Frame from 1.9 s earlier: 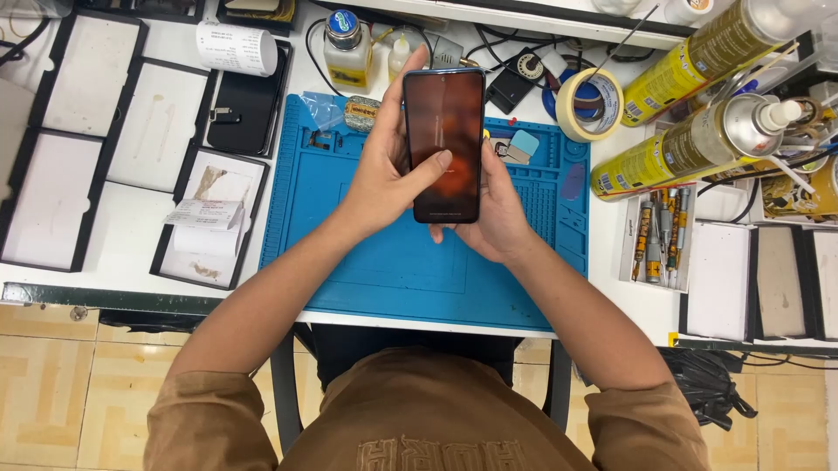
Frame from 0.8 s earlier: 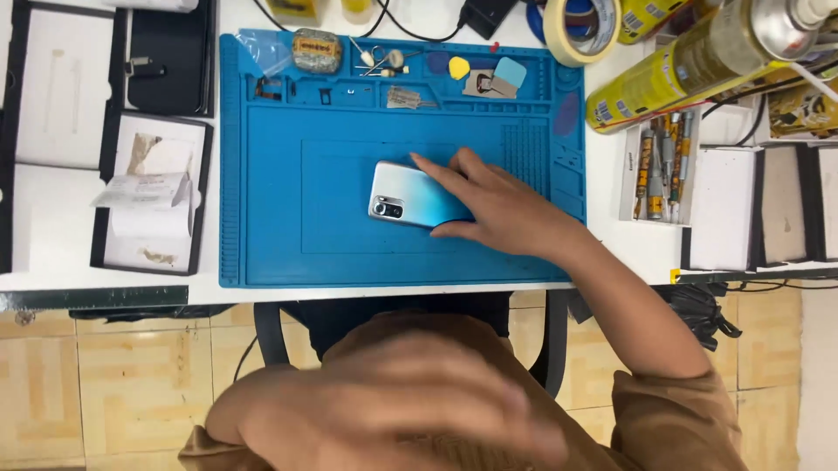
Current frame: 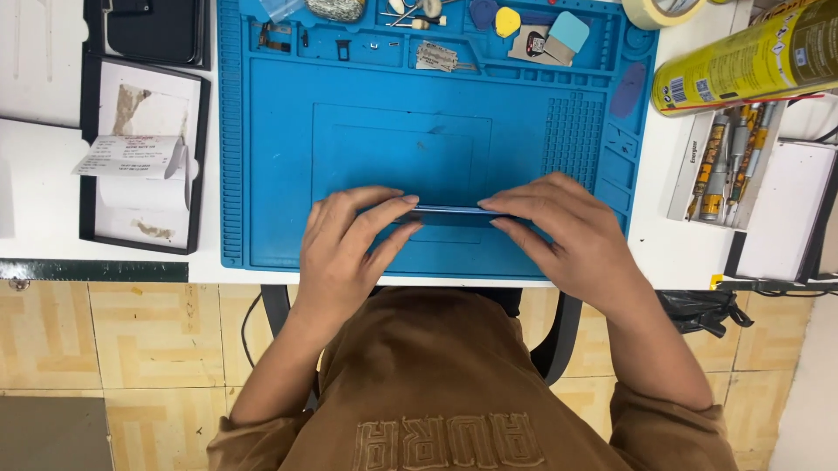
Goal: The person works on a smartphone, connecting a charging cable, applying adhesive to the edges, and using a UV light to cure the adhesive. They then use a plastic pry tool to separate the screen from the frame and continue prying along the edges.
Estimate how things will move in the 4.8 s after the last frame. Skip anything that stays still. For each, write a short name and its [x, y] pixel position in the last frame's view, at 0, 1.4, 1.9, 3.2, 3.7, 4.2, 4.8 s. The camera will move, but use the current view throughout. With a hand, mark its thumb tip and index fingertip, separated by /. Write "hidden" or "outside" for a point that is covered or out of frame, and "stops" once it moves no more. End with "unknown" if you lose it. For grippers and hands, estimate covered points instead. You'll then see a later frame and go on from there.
blue smartphone: [452, 213] [343, 301] [167, 333] [84, 334] [134, 333] [104, 366] [105, 368]
left hand: [417, 220]/[412, 199] outside outside outside outside outside outside
right hand: [495, 228]/[487, 205] [326, 297]/[308, 258] [134, 339]/[139, 293] [55, 346]/[63, 300] [109, 345]/[99, 288] [83, 378]/[72, 329] [87, 382]/[76, 332]

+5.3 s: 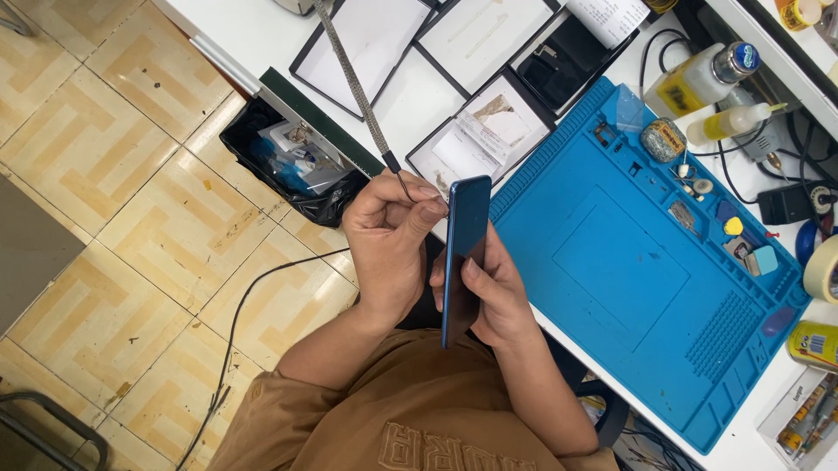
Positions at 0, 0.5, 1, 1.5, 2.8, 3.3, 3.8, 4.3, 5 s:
blue smartphone: [465, 260] [464, 263] [473, 255] [631, 286] [704, 315] [694, 317] [696, 326] [753, 376] [761, 324]
SIM ejector pin on a lanyard: [364, 105] [363, 110] [359, 106] outside outside outside outside outside hidden
white SIM card tray: hidden hidden hidden hidden [662, 258] [660, 255] [560, 126] [574, 145] [595, 174]
left hand: [438, 197]/[429, 199] [453, 209]/[435, 212] [455, 198]/[435, 200] [310, 168]/[269, 157] [670, 262]/[670, 259] [671, 243]/[656, 255] [580, 114]/[570, 129] [602, 132]/[591, 123] [775, 338]/[823, 284]
right hand: [463, 261]/[449, 218] [465, 260]/[447, 222] [462, 256]/[458, 215] [625, 283]/[631, 247] [692, 298]/[691, 297] [689, 304]/[695, 298] [693, 316]/[694, 294] [755, 401]/[768, 326] [746, 384]/[725, 367]

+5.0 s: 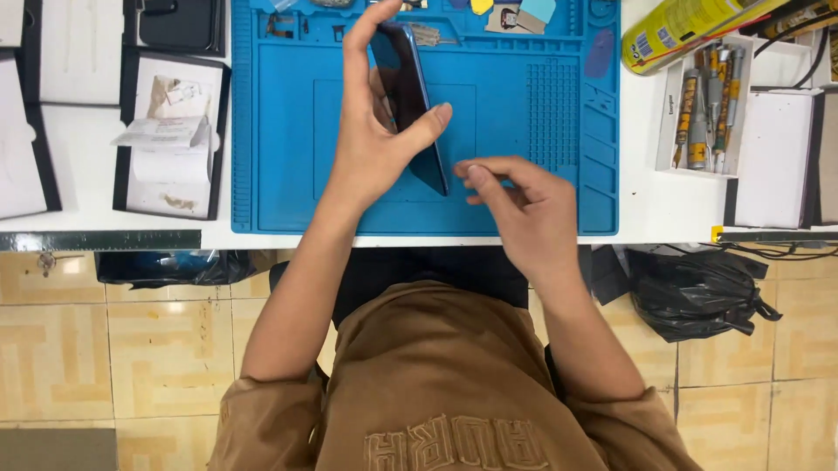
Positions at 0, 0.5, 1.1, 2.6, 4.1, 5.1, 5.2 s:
blue smartphone: [410, 107] [411, 107] [411, 105] [408, 119] [366, 109] [437, 168] [438, 166]
left hand: [449, 106]/[397, 19] [459, 112]/[397, 18] [458, 110]/[397, 21] [401, 97]/[392, 45] [405, 103]/[324, 8] [457, 211]/[474, 123] [460, 203]/[476, 125]
right hand: [471, 170]/[458, 166] [454, 186]/[450, 173] [455, 184]/[449, 169] [446, 153]/[441, 133] [482, 195]/[451, 158] [423, 27]/[425, 21] [420, 30]/[423, 22]

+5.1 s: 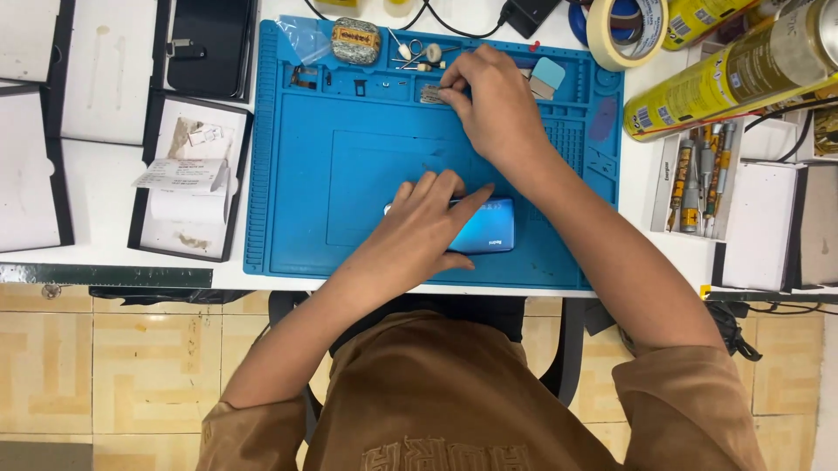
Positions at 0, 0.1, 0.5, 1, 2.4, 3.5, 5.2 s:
blue smartphone: [450, 225] [452, 224] [455, 211] [450, 191] [459, 202] [454, 210] [464, 222]
thin razor blade: [435, 94] [433, 95] [467, 103] [487, 174] [488, 184] [484, 179] [492, 205]
small squeeze bottle of yellow liquid: [399, 5] [399, 5] hidden hidden hidden [513, 45] hidden
left hand: [467, 266]/[488, 188] [470, 259]/[491, 192] [446, 250]/[438, 165] [439, 222]/[442, 165] [441, 227]/[446, 179] [436, 246]/[426, 166] [427, 237]/[450, 188]
right hand: [443, 91]/[446, 87] [440, 94]/[444, 89] [476, 105]/[472, 96] [490, 175]/[487, 164] [488, 191]/[487, 184] [489, 83]/[533, 39] [508, 32]/[519, 21]

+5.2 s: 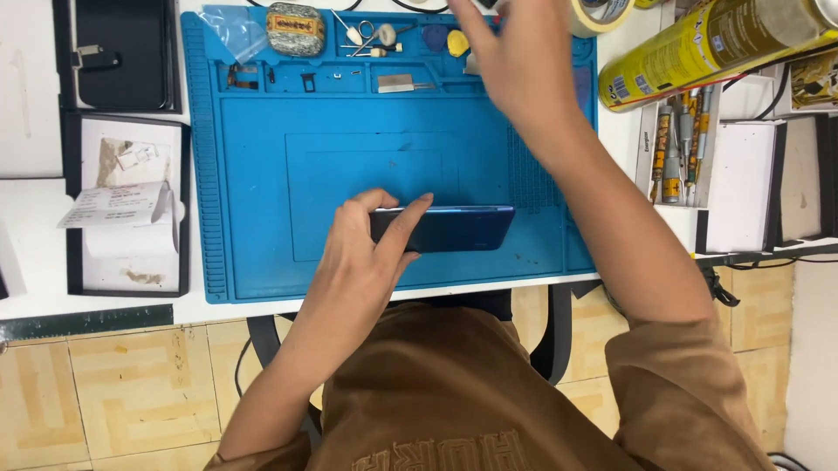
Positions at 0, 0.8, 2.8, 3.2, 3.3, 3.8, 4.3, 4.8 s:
blue smartphone: [443, 228] [439, 211] [263, 285] [257, 280] [256, 277] [269, 277] stops
thin razor blade: [471, 205] [467, 200] [241, 340] [233, 337] [232, 334] [244, 332] stops
camouflage-patterned UV lamp: hidden hidden hidden hidden outside [376, 348] [405, 329] [406, 385]
left hand: [404, 246]/[424, 194] [408, 221]/[428, 189] [172, 244]/[211, 172] [165, 243]/[220, 162] [163, 243]/[223, 158] [179, 250]/[243, 157] [170, 248]/[243, 157] [173, 250]/[230, 160]
right hand: [471, 10]/outside [473, 203]/[472, 198] unknown

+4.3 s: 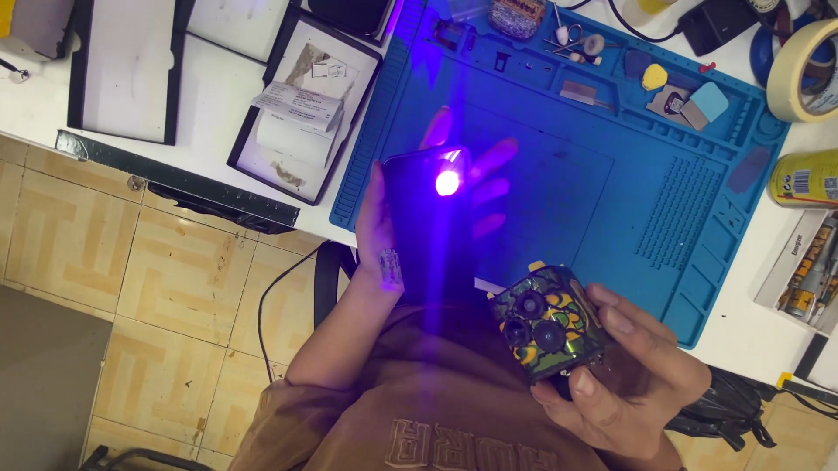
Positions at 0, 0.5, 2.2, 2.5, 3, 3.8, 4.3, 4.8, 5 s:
blue smartphone: [429, 225] [422, 223] [495, 219] [564, 220] [589, 230] [590, 225] [593, 230] [587, 234] [584, 237]
thin razor blade: [390, 268] [385, 271] [539, 243] [624, 209] [634, 212] [624, 227] [633, 240] [619, 238] [618, 235]
camouflage-patterned UV lamp: [550, 324] [524, 376] hidden hidden hidden hidden hidden hidden hidden
left hand: [373, 166]/[453, 111] [369, 168]/[438, 109] [440, 178]/[428, 175] [510, 197]/[496, 188] [545, 256]/[576, 179] [567, 239]/[578, 205] [572, 252]/[586, 212] [563, 255]/[582, 214] [561, 256]/[580, 217]
right hand: [541, 376]/[575, 377] [525, 425]/[564, 428] outside [625, 259]/[653, 184] [623, 215]/[627, 198] [625, 235]/[631, 224] [635, 247]/[645, 230] [616, 239]/[622, 231] [616, 237]/[619, 234]

